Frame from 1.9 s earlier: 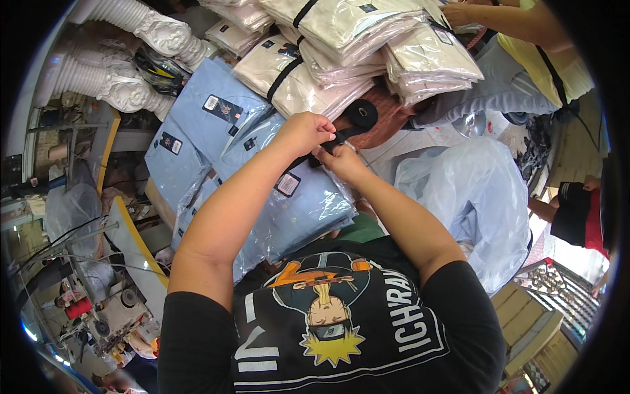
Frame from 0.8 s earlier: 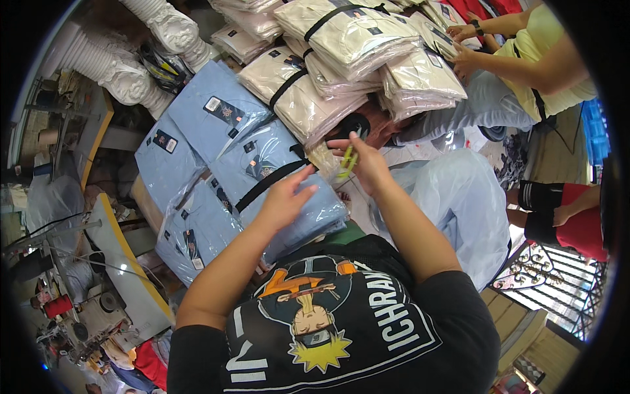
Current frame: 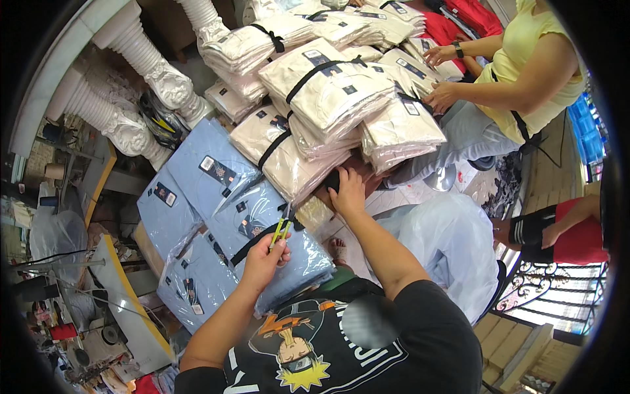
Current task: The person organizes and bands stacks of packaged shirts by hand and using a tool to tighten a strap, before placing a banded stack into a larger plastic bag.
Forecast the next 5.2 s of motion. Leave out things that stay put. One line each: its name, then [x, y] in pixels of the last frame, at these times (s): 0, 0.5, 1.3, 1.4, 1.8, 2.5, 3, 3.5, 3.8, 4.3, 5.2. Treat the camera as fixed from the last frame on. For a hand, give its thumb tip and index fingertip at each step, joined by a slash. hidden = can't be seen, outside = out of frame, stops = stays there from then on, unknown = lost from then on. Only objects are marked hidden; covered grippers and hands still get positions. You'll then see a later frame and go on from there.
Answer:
black strap roll: [335, 179] [351, 160] [350, 166] [350, 167] [350, 170] [350, 170] [350, 170] [350, 170] [350, 170] [350, 170] [340, 177]
yellow-green thread snips: [282, 228] [288, 227] [245, 220] [209, 248] [135, 327] [126, 322] stops
left hand: [283, 241]/[289, 236] [292, 238]/[298, 233] [244, 254]/[246, 241] [208, 272]/[209, 265] [143, 332]/[145, 334] [125, 379]/[119, 377] [141, 350]/[133, 339] [235, 270]/[224, 265] [215, 228]/[212, 236] [231, 232]/[230, 236] [218, 239]/[219, 240]
right hand: [331, 190]/[341, 167] [340, 167]/[366, 152] [249, 222]/[247, 219] [218, 252]/[211, 240] [225, 262]/[222, 254] unknown

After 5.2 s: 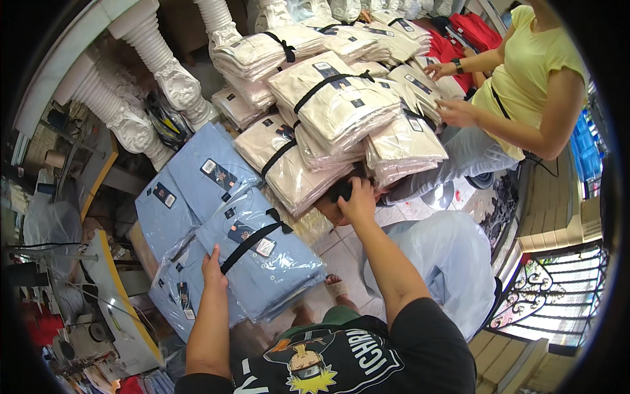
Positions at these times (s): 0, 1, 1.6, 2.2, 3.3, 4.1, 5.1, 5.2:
banded stack of blue shirts: [260, 251] [269, 255] [276, 257] [279, 258] [192, 340] [245, 284] [266, 258] [267, 256]
left hand: [215, 245]/[216, 246] [228, 255]/[230, 260] [226, 224]/[226, 225] [233, 230]/[245, 237] outside/[119, 318] [194, 298]/[208, 273] [243, 265]/[234, 252] [246, 262]/[238, 251]
right hand: [342, 199]/[352, 180] [318, 281]/[311, 275] [331, 268]/[318, 263] [320, 264]/[316, 257] [329, 289]/[282, 319] [265, 268]/[254, 216] [285, 237]/[281, 217] [280, 240]/[275, 230]

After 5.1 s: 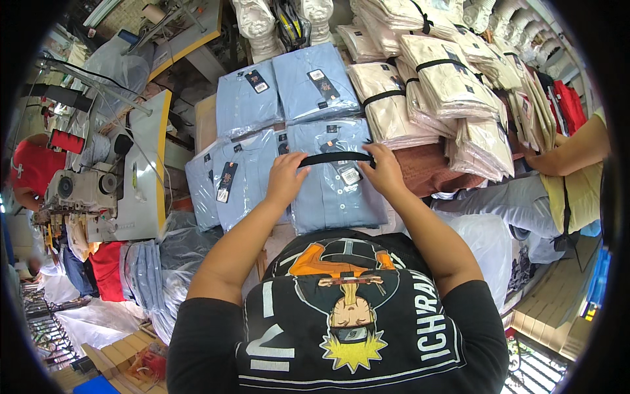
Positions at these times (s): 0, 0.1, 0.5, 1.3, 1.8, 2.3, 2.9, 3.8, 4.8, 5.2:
banded stack of blue shirts: [333, 175] [335, 173] [335, 169] [338, 169] [335, 169] [334, 169] [335, 169] [276, 211] [139, 345] [126, 295]
left hand: [309, 171]/[306, 155] [313, 169]/[311, 156] [317, 161]/[316, 154] [293, 171]/[294, 160] [290, 180]/[293, 169] [291, 169]/[291, 159] [302, 162]/[291, 162] [257, 238]/[269, 226] [146, 352]/[143, 328] [131, 329]/[132, 306]
right hand: [362, 164]/[367, 146] [357, 164]/[356, 153] [356, 156]/[358, 154] [381, 161]/[382, 159] [376, 171]/[375, 161] [376, 168]/[380, 158] [376, 165]/[380, 174] [323, 191]/[320, 172] [135, 186]/[138, 172] [142, 184]/[142, 180]

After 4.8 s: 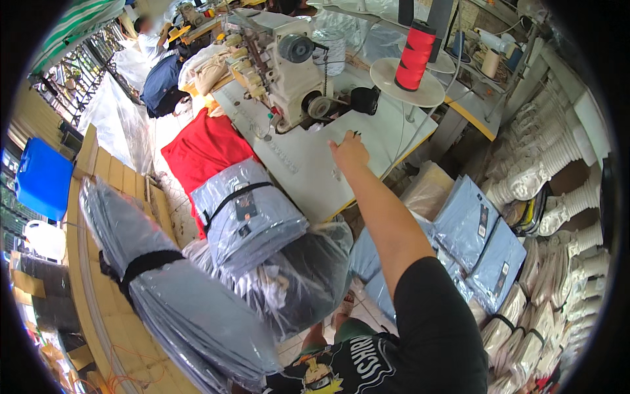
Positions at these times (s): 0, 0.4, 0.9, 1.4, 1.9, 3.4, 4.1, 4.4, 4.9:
yellow-green thread snips: [355, 136] [342, 148] [354, 182] [367, 224] [335, 214] [371, 262] [488, 383] [500, 359] [531, 214]
banded stack of blue shirts: [177, 291] [231, 241] [333, 174] [331, 166] [336, 161] stops
left hand: [168, 291]/[191, 265] [185, 264]/[211, 240] [297, 183]/[310, 186] [314, 147]/[312, 157] [317, 137]/[308, 130] [192, 209]/[179, 203] [463, 376]/[473, 367] [482, 370]/[482, 366] [531, 223]/[526, 215]
right hand: [334, 144]/[349, 138] [345, 155]/[345, 148] [400, 191]/[400, 202] [357, 227]/[359, 239] [322, 215]/[328, 230] [364, 263]/[358, 253] [491, 380]/[488, 370] [505, 362]/[504, 353] [486, 356]/[489, 350]

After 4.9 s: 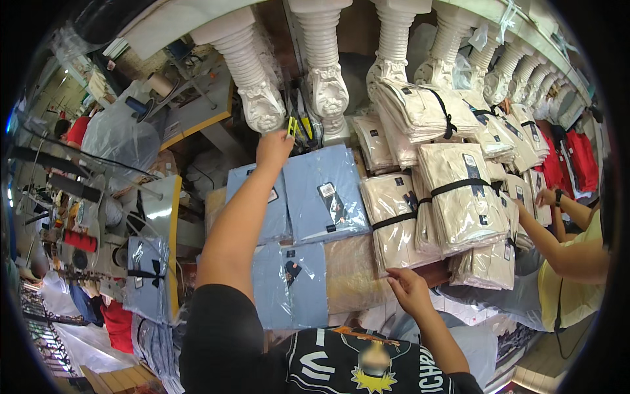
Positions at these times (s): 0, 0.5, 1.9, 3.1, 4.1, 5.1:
unbanded stack of blue shirts: [325, 194] [325, 194] [325, 194] [321, 196] [323, 195] [311, 186]
left hand: [293, 137]/[287, 135] [301, 122]/[301, 120] [323, 238]/[304, 207] [286, 197]/[286, 186] [304, 233]/[294, 204] [281, 200]/[288, 201]
right hand: [391, 281]/[391, 271] [388, 285]/[388, 276] [367, 283]/[365, 273] [352, 239]/[361, 234] [356, 235]/[354, 233] [310, 200]/[319, 197]

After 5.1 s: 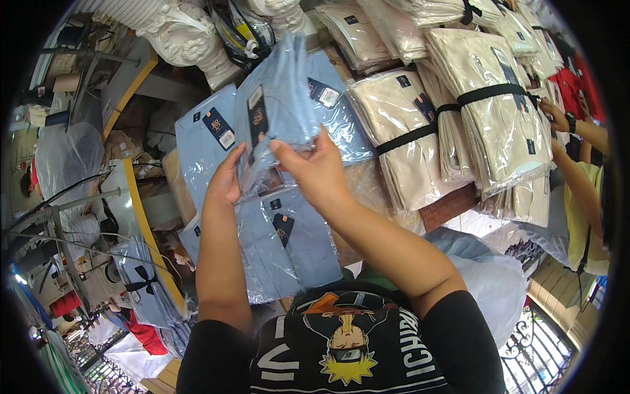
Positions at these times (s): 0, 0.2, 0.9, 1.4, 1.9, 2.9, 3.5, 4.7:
unbanded stack of blue shirts: [276, 113] [268, 111] [296, 119] [302, 116] [309, 117] stops
packaged blue shirt: [258, 251] [258, 251] [258, 251] [258, 251] [258, 251] [246, 263] [244, 266] [224, 289]
left hand: [242, 143]/[254, 139] [237, 144]/[250, 139] [258, 148]/[258, 140] [270, 148]/[257, 135] [208, 169]/[200, 171] [218, 252]/[210, 248] [232, 267]/[229, 258] [222, 285]/[221, 270]
right hand: [274, 141]/[290, 129] [262, 145]/[277, 134] [328, 155]/[331, 152] [360, 156]/[359, 154] [346, 190]/[344, 184] [342, 222]/[343, 211] [346, 234]/[346, 223] [345, 231]/[345, 227]

